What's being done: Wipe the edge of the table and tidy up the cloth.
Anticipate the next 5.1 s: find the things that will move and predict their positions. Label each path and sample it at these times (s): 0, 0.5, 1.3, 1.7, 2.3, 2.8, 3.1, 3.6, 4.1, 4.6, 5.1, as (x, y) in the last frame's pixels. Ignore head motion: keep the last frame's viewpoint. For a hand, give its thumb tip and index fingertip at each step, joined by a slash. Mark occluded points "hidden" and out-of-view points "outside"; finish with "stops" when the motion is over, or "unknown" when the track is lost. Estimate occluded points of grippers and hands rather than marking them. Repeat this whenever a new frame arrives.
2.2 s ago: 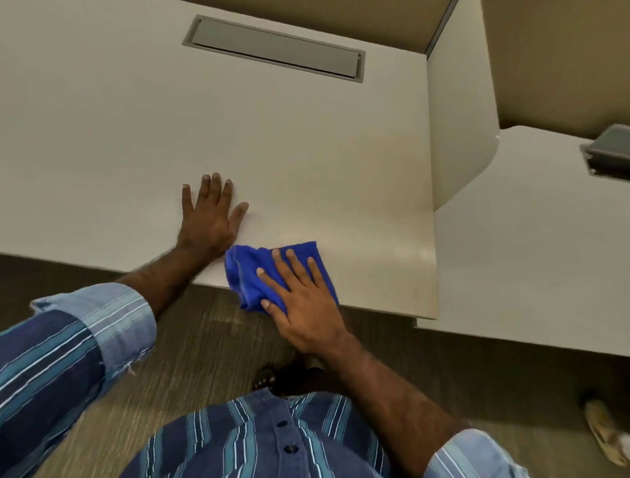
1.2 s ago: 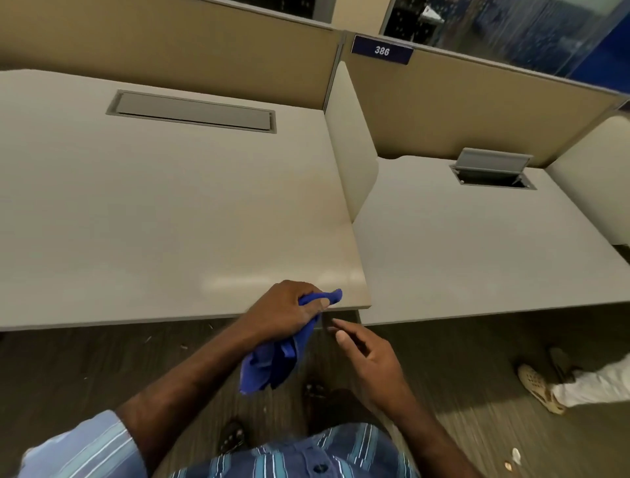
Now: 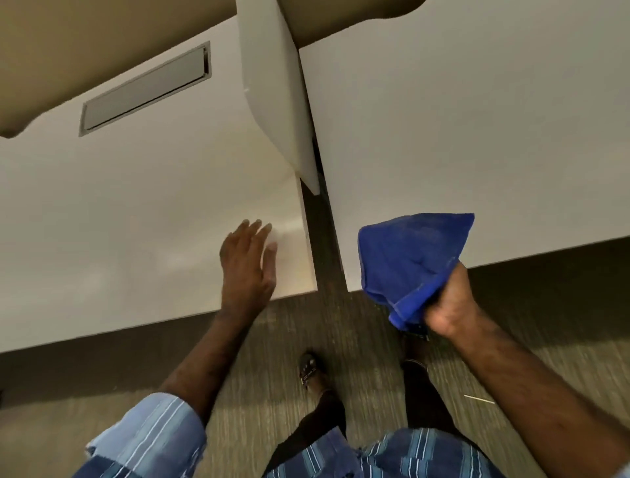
blue cleaning cloth: (408, 261) (326, 281) (293, 262) (289, 211) (297, 266) (308, 279) (296, 305) (275, 289) (352, 258) (335, 285) (272, 285)
left hand: (270, 249)/(263, 228) (263, 239)/(252, 212) (255, 239)/(251, 214) (256, 239)/(251, 214) (257, 241)/(252, 215) (257, 240)/(251, 215) (237, 247)/(234, 220) (188, 262)/(181, 237) (189, 262)/(183, 237) (223, 284)/(240, 262) (231, 313)/(243, 295)
right hand: (425, 241)/(399, 243) (329, 270)/(310, 279) (294, 254)/(297, 242) (294, 204)/(297, 206) (302, 249)/(303, 237) (310, 259)/(311, 249) (307, 288)/(314, 280) (263, 285)/(288, 283) (364, 254)/(377, 247) (344, 271)/(366, 266) (285, 274)/(329, 271)

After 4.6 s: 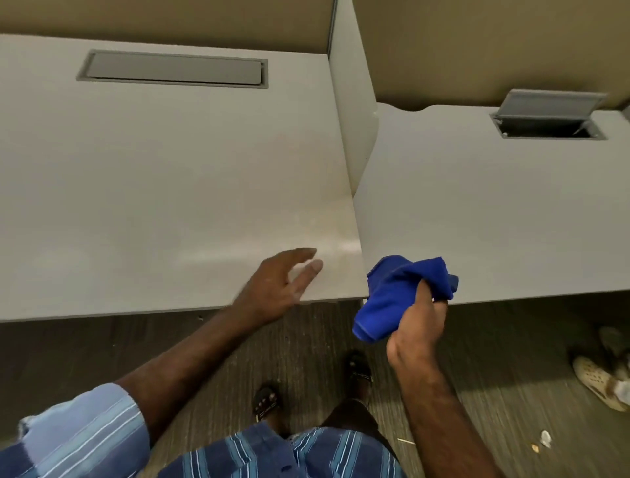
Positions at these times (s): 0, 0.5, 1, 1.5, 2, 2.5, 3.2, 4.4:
blue cleaning cloth: (402, 291) (396, 271) (323, 319) (319, 255) (317, 247) (210, 216) (285, 225) (236, 238)
left hand: (324, 267)/(321, 254) (370, 288)/(377, 274) (339, 295)/(357, 291) (289, 221)/(294, 205) (192, 236)/(181, 222) (92, 261)/(76, 248) (107, 256)/(99, 236) (212, 202)/(224, 192)
right hand: (425, 277)/(429, 278) (405, 264)/(426, 271) (364, 295)/(360, 271) (340, 212)/(343, 216) (297, 258)/(318, 221) (176, 233)/(198, 195) (271, 234)/(285, 209) (243, 230)/(283, 218)

